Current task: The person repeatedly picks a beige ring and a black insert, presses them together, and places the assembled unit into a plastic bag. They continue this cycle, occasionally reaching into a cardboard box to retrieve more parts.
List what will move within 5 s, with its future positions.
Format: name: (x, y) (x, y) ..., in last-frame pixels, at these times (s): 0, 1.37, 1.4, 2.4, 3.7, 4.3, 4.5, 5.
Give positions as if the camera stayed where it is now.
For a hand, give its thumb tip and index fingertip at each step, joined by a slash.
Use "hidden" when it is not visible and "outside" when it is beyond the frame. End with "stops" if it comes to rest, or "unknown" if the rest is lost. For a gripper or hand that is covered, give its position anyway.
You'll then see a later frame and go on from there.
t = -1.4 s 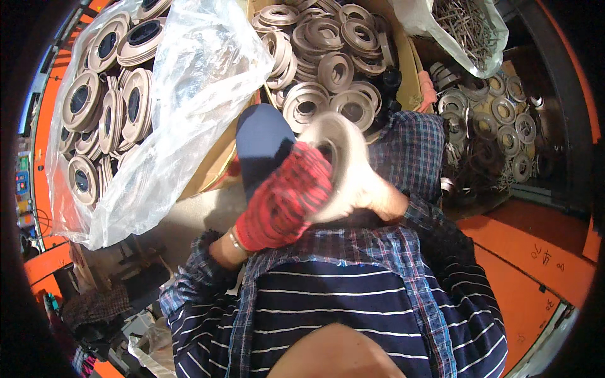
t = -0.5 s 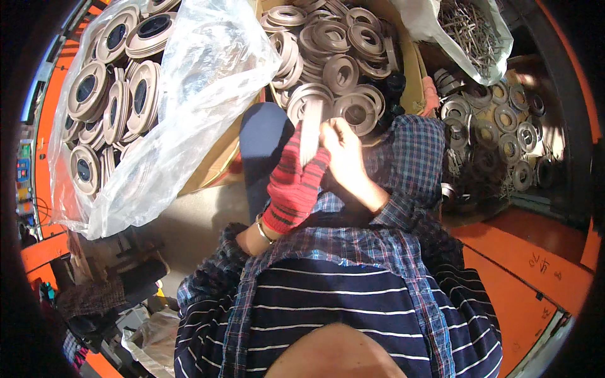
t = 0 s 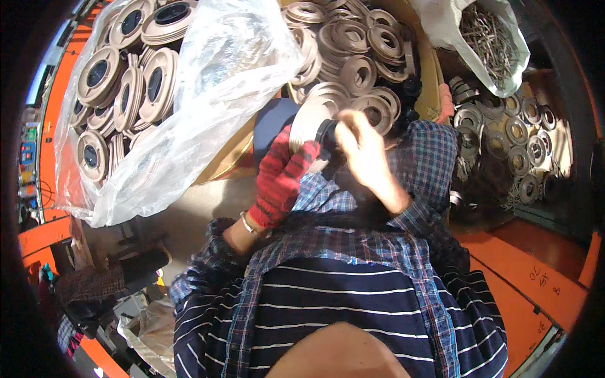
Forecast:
beige ring: (310, 128) (91, 152) (57, 150) (99, 74) stops
black insert: (327, 135) (111, 142) (76, 130) (98, 73) stops
beige ring: (372, 112) (372, 112) (372, 112) (364, 93) (362, 124) (349, 125) (372, 155) (79, 86)
black insert: hidden hidden hidden (377, 89) (378, 132) (374, 146) (373, 151) (221, 84)
left hand: (304, 162)/(305, 137) (199, 131)/(171, 90) (159, 122)/(127, 89) (362, 110)/(363, 87) (359, 163)/(356, 131) (355, 159)/(348, 128) (355, 186)/(375, 171) (94, 94)/(69, 78)
right hand: (330, 131)/(335, 119) (357, 98)/(366, 111) (371, 96)/(381, 103) (374, 111)/(382, 98) (378, 128)/(378, 126) (361, 130)/(366, 126) (381, 143)/(348, 142) (402, 109)/(409, 106)

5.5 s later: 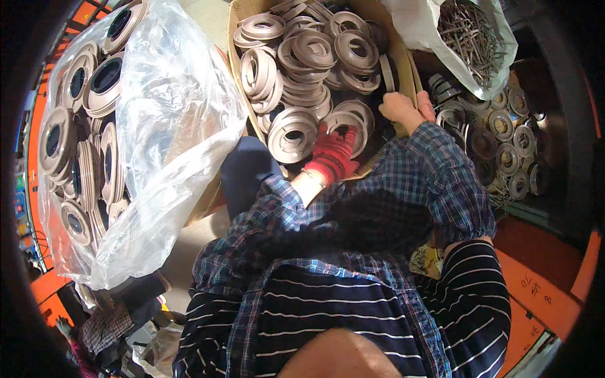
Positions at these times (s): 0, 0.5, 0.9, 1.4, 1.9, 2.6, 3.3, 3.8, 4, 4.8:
beige ring: (343, 132) (344, 163) (330, 207) (328, 205) (327, 231) (43, 130) hidden hidden hidden hidden
black insert: hidden (359, 156) (357, 184) (353, 173) (326, 192) hidden hidden hidden hidden hidden
beige ring: (292, 137) (292, 137) (292, 137) (292, 137) (292, 137) (303, 147) (316, 158) (328, 173) (343, 177) (337, 189)
left hand: (357, 154)/(351, 123) (323, 172)/(338, 150) (337, 210)/(328, 173) (335, 211)/(326, 176) (321, 251)/(327, 220) (299, 157)/(292, 119) (319, 157)/(314, 125) (336, 206)/(323, 164) (343, 209)/(334, 173) (333, 234)/(325, 199)
right hand: (383, 108)/(386, 105) (368, 147)/(362, 125) (339, 196)/(355, 158) (345, 191)/(347, 165) (324, 221)/(324, 182) (384, 110)/(386, 107) (342, 196)/(353, 151) (337, 192)/(347, 152) (356, 164)/(343, 155) (334, 195)/(334, 179)

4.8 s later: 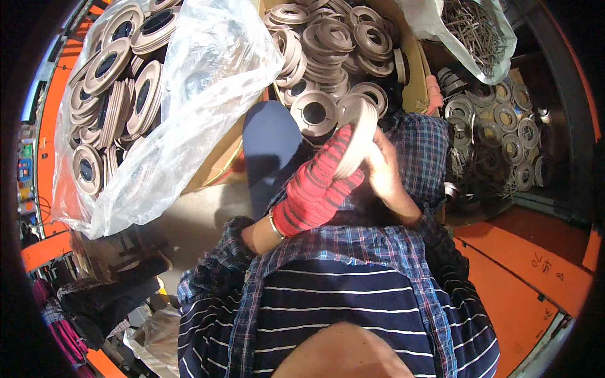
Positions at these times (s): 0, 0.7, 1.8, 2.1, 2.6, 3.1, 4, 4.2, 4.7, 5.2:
beige ring: (356, 137) (52, 126) (81, 135) stops
black insert: hidden (65, 109) (77, 135) (77, 135) (77, 135) (77, 135) hidden hidden hidden hidden
beige ring: (314, 112) (314, 112) (328, 112) (329, 117) (350, 113) (359, 128) (64, 95) (62, 120) stops
black insert: hidden hidden hidden (347, 114) hidden hidden (72, 77) hidden hidden hidden
beige ring: (352, 106) (352, 106) (352, 106) (352, 106) (352, 106) (352, 106) (352, 106) (352, 106) (363, 103) (340, 119)
left hand: (352, 178)/(348, 138) (98, 145)/(75, 137) (327, 109)/(327, 101) (329, 133)/(332, 112) (353, 150)/(343, 109) (357, 167)/(353, 128) (119, 89)/(98, 68) (361, 140)/(356, 108) (366, 115)/(355, 94) (314, 121)/(311, 105)
right hand: (354, 145)/(353, 135) (377, 98)/(377, 110) (391, 103)/(397, 94) (352, 138)/(356, 122) (352, 127)/(345, 123) (376, 120)/(351, 121) (388, 94)/(393, 94) (393, 111)/(391, 102) (396, 83)/(395, 80) (391, 114)/(392, 104)

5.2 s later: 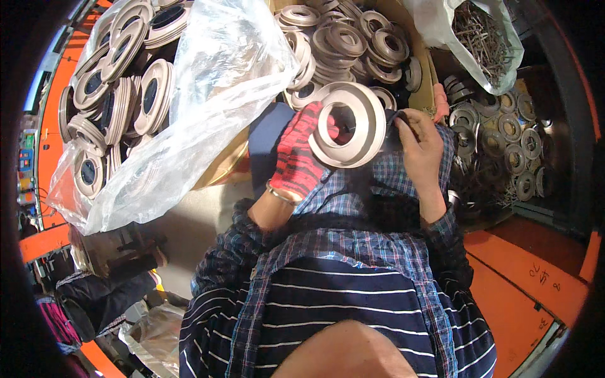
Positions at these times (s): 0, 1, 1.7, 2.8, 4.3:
beige ring: (348, 125) (362, 143) (344, 147) hidden hidden
black insert: (395, 128) hidden (360, 149) hidden hidden
beige ring: (382, 98) (382, 98) (382, 98) (375, 98) (358, 131)
left hand: (322, 125)/(320, 109) (363, 178)/(359, 139) (349, 172)/(343, 145) (268, 121)/(241, 71) (363, 165)/(355, 128)
right hand: (399, 122)/(401, 112) (373, 130)/(356, 134) (359, 155)/(370, 134) (378, 92)/(390, 87) (371, 119)/(356, 127)

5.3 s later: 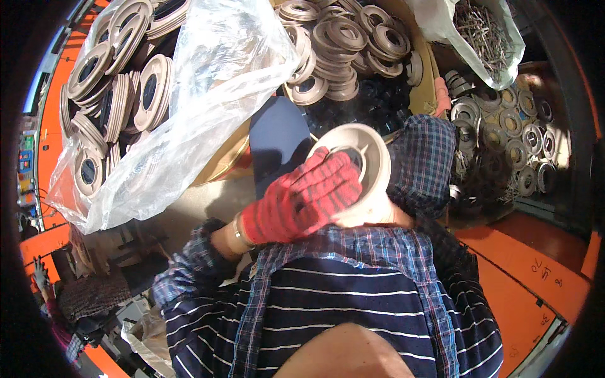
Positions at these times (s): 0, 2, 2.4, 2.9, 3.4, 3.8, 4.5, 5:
beige ring: (305, 88) (343, 148) (346, 132) (340, 131) (334, 136) (119, 112) hidden hidden
black insert: hidden (356, 152) (363, 139) (354, 138) (350, 149) (148, 114) hidden hidden
beige ring: hidden hidden hidden hidden hidden hidden (341, 73) (374, 87)
black insert: hidden hidden hidden hidden hidden hidden (387, 82) (418, 92)
left hand: (332, 202)/(352, 179) (342, 151)/(342, 127) (354, 153)/(345, 123) (340, 159)/(350, 142) (326, 171)/(328, 144) (159, 138)/(131, 110) (343, 78)/(341, 57) (359, 91)/(361, 74)
right hand: (357, 176)/(341, 159) (349, 164)/(358, 126) (352, 159)/(365, 121) (340, 146)/(357, 130) (334, 164)/(359, 122) (339, 108)/(338, 117) (386, 102)/(389, 94) (411, 103)/(412, 95)

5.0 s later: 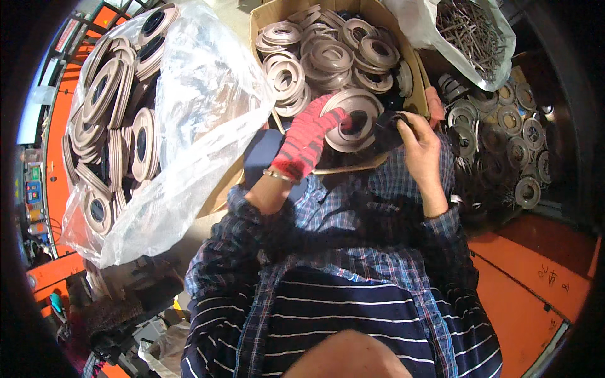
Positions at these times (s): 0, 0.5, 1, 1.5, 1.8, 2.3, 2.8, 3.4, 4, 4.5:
beige ring: (352, 120) (342, 174) (333, 166) (345, 171) (323, 171) (311, 202) (92, 167) stops
black insert: (389, 129) (360, 179) (351, 170) (345, 176) (342, 179) (299, 193) (90, 167) stops
beige ring: hidden (327, 102) (327, 102) (327, 102) (327, 102) (327, 102) (327, 102) (337, 124) (350, 148) (362, 188)
black insert: hidden hidden hidden hidden hidden hidden hidden (376, 117) (369, 149) (361, 183)
left hand: (343, 119)/(345, 98) (349, 180)/(348, 145) (338, 179)/(329, 149) (354, 199)/(350, 165) (331, 190)/(319, 158) (289, 244)/(292, 198) (340, 150)/(339, 111) (339, 128)/(333, 107) (353, 187)/(351, 152) (347, 227)/(365, 203)
right hand: (399, 123)/(400, 113) (354, 180)/(368, 144) (344, 170)/(363, 137) (367, 142)/(337, 162) (332, 194)/(348, 149) (339, 151)/(312, 202) (359, 120)/(359, 121) (376, 129)/(382, 129) (373, 134)/(348, 140) (357, 205)/(335, 186)

